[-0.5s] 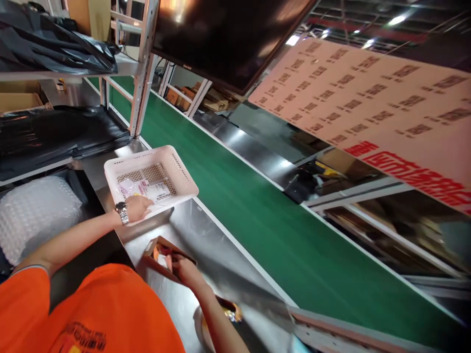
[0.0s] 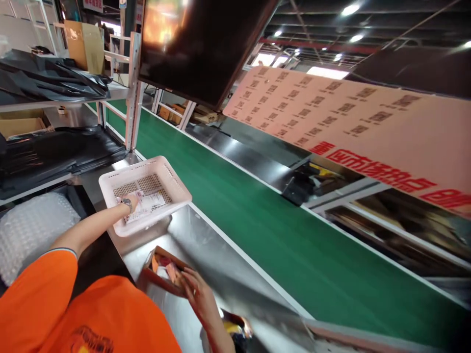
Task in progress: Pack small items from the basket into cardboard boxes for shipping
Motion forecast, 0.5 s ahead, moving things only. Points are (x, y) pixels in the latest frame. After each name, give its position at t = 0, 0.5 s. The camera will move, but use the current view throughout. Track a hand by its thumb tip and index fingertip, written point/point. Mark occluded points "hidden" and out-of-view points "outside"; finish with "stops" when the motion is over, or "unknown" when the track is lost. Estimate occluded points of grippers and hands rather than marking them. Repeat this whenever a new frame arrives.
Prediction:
bagged yellow item: (138, 197) (172, 236)
left hand: (142, 208)/(139, 201) (163, 237)/(173, 236)

